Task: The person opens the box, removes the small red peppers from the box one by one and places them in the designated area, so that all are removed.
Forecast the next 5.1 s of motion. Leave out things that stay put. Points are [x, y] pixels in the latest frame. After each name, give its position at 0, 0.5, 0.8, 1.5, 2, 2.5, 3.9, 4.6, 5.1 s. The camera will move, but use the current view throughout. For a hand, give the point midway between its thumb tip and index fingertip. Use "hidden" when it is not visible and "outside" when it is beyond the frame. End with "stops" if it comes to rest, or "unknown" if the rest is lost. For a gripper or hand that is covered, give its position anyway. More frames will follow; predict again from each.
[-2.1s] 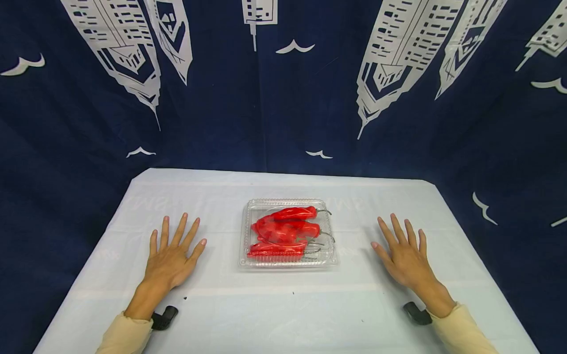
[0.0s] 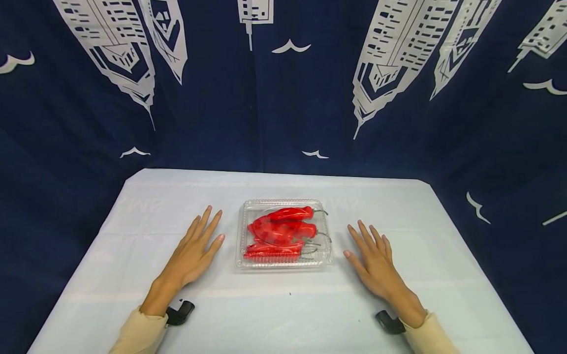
left hand: [228, 224] [235, 223] [243, 224] [252, 231] [254, 235] stops
right hand: [353, 240] [347, 240] [346, 241] [341, 246] [339, 249] [337, 250] [333, 259] stops

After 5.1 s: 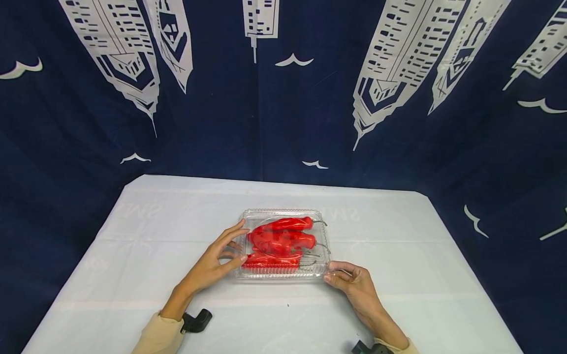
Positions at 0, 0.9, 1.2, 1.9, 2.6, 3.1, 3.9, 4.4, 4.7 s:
left hand: [253, 244] [253, 245] [252, 245] [252, 244] [252, 244] [252, 245] [251, 243] [239, 246] [240, 249]

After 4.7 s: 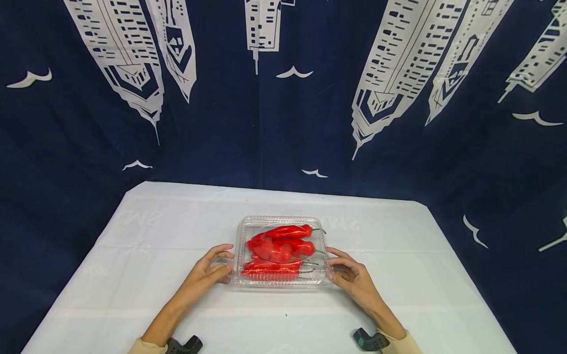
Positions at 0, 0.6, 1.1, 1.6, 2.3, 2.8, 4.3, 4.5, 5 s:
left hand: [239, 255] [241, 259] [243, 262] [248, 265] [249, 269] [249, 273] stops

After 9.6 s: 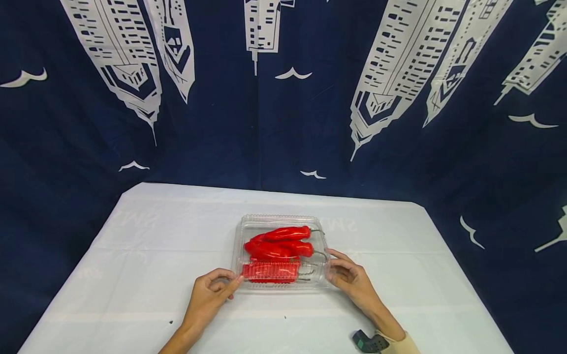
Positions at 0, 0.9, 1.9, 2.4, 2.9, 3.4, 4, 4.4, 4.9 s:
clear plastic clamshell box: [281, 251] [280, 235] stops
left hand: [246, 279] [243, 271] [246, 246] [247, 251] stops

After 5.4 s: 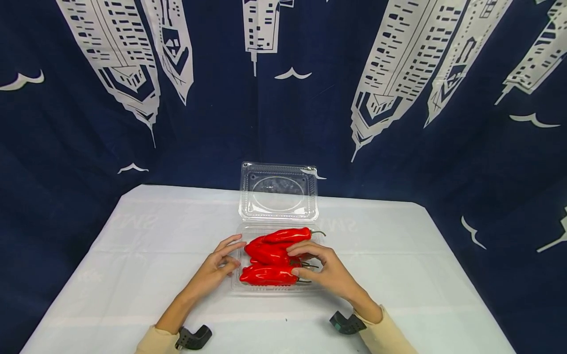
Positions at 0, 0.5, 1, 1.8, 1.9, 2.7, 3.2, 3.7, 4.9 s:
small red pepper: [269, 275] [269, 275] [269, 275] [269, 276] [269, 276] [271, 274] [279, 268] [293, 257] [327, 232]
right hand: [297, 262] [287, 269] [281, 273] [277, 278] [277, 278] [281, 272] [290, 266] [303, 257] [332, 235]

